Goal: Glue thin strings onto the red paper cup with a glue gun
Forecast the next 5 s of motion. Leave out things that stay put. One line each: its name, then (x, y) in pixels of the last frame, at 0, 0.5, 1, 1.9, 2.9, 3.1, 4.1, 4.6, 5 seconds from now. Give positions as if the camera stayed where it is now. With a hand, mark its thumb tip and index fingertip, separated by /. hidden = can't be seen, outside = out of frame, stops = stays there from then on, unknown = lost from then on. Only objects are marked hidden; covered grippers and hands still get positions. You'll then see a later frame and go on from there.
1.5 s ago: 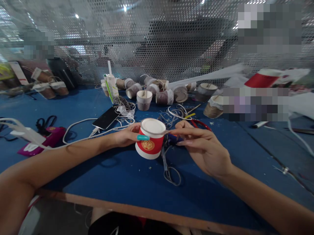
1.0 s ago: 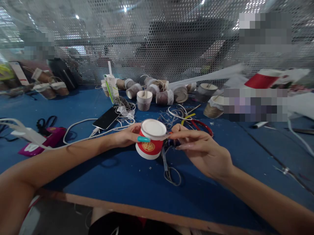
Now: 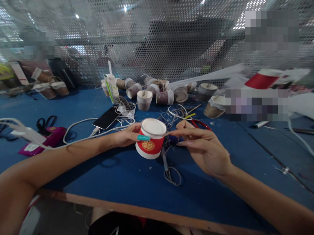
red paper cup: (151, 138) (150, 139) (150, 139) (152, 136) (153, 136) (153, 136) (141, 121) (146, 124) (144, 120)
blue hot glue gun: (174, 140) (174, 140) (174, 140) (174, 140) (174, 140) (174, 140) (174, 140) (170, 138) (225, 108)
thin twine string: (164, 157) (165, 156) (164, 157) (165, 156) (164, 156) (164, 156) (161, 156) (163, 155) (170, 141)
left hand: (144, 139)/(158, 132) (144, 138)/(157, 132) (144, 138)/(157, 132) (149, 141)/(158, 127) (149, 144)/(159, 123) (148, 144)/(160, 124) (128, 110)/(156, 118) (144, 135)/(155, 119) (146, 130)/(149, 112)
right hand: (182, 140)/(173, 132) (184, 138)/(175, 133) (182, 139)/(173, 133) (186, 142)/(172, 133) (178, 145)/(171, 145) (182, 137)/(174, 136) (177, 137)/(180, 134) (180, 142)/(173, 136) (201, 115)/(208, 111)

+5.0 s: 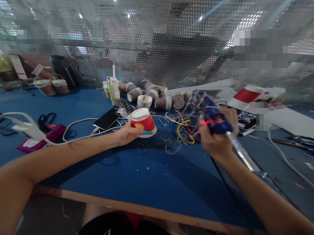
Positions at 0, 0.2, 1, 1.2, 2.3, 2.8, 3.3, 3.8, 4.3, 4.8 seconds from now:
blue hot glue gun: (214, 117) (233, 114) (188, 137) (188, 138) (188, 139) (189, 138) (190, 137) (191, 137) stops
left hand: (145, 132)/(149, 116) (145, 126)/(144, 114) (150, 140)/(152, 116) (150, 140)/(150, 113) (149, 140)/(151, 114) stops
right hand: (195, 122)/(201, 118) (208, 108)/(210, 117) (169, 139)/(177, 153) (169, 140)/(177, 152) (169, 142)/(177, 153) (170, 140)/(182, 156) stops

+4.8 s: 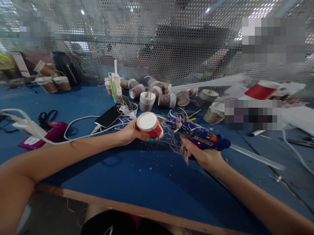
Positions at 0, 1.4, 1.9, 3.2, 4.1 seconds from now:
red paper cup: (149, 127) (152, 126) (155, 135) (156, 139) (157, 141)
blue hot glue gun: (202, 137) (231, 171) stops
thin twine string: (168, 142) (167, 139) (178, 125) (174, 129) (173, 135)
left hand: (151, 141)/(156, 112) (152, 137)/(156, 120) (150, 145)/(159, 131) (149, 149)/(159, 133) (150, 153)/(162, 133)
right hand: (178, 136)/(190, 154) (160, 147)/(163, 152) (195, 120)/(193, 144) (179, 119)/(180, 139) (175, 121)/(177, 140)

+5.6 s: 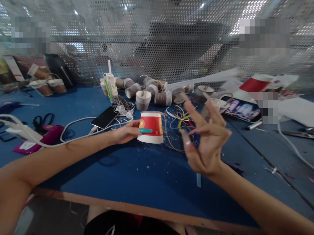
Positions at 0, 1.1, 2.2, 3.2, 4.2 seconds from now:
left hand: (144, 132)/(153, 126) (143, 131)/(153, 126) (143, 130)/(154, 126) (149, 136)/(149, 113) (146, 131)/(151, 116)
right hand: (182, 133)/(194, 133) (160, 145)/(170, 148) (154, 150)/(163, 147) (173, 141)/(173, 143) (183, 129)/(186, 123)

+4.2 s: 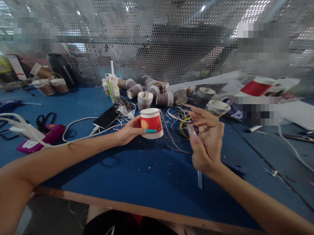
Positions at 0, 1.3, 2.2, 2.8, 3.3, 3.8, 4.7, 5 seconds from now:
red paper cup: (151, 123) (140, 114) (143, 119) (145, 119) (147, 120) (146, 121) (157, 108) (157, 112)
blue hot glue gun: (225, 166) (225, 166) (225, 166) (205, 149) (209, 129) (209, 123) (246, 112) (241, 113)
thin twine string: (171, 139) (182, 136) (161, 149) (162, 149) (163, 148) (162, 149) (163, 145) (163, 145)
left hand: (148, 132)/(153, 118) (128, 118)/(149, 115) (139, 122)/(152, 115) (141, 123)/(152, 116) (144, 129)/(153, 117) (143, 127)/(153, 121) (158, 116)/(160, 110) (156, 122)/(159, 111)
right hand: (185, 131)/(188, 124) (159, 102)/(168, 102) (217, 111)/(234, 112) (212, 157)/(211, 150) (213, 138)/(217, 135) (191, 125)/(198, 130) (218, 108)/(221, 118) (217, 109)/(221, 119)

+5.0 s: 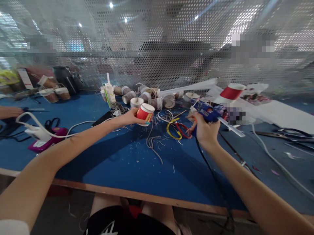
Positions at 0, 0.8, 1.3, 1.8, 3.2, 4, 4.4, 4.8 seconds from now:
red paper cup: (145, 114) (139, 124) (141, 128) (143, 129) stops
blue hot glue gun: (207, 113) (190, 132) (179, 145) (176, 146) (177, 147) (179, 145) stops
thin twine string: (151, 142) (150, 145) (151, 147) (152, 149) stops
left hand: (145, 123)/(148, 114) (136, 129)/(145, 124) (143, 137)/(145, 127) (145, 141)/(148, 129) (145, 143)/(148, 130) (144, 144)/(147, 128) stops

